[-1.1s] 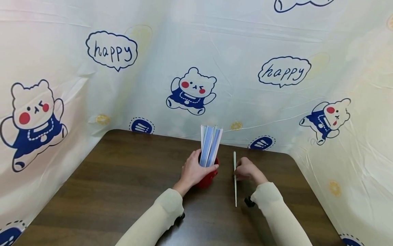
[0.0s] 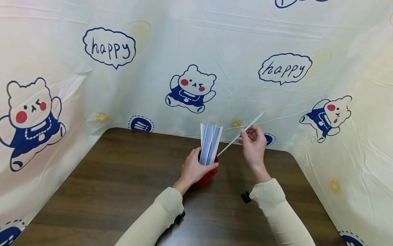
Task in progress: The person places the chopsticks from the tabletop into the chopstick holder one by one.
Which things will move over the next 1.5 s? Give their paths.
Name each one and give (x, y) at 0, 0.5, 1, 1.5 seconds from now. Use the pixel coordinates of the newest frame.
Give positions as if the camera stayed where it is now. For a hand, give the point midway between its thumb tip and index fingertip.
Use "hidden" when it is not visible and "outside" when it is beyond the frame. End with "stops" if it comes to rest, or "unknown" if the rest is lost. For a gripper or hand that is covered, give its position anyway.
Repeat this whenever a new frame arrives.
pale green chopstick: (241, 135) (229, 140) (220, 150) (220, 150)
right hand: (238, 130) (223, 137) (214, 154) (231, 153)

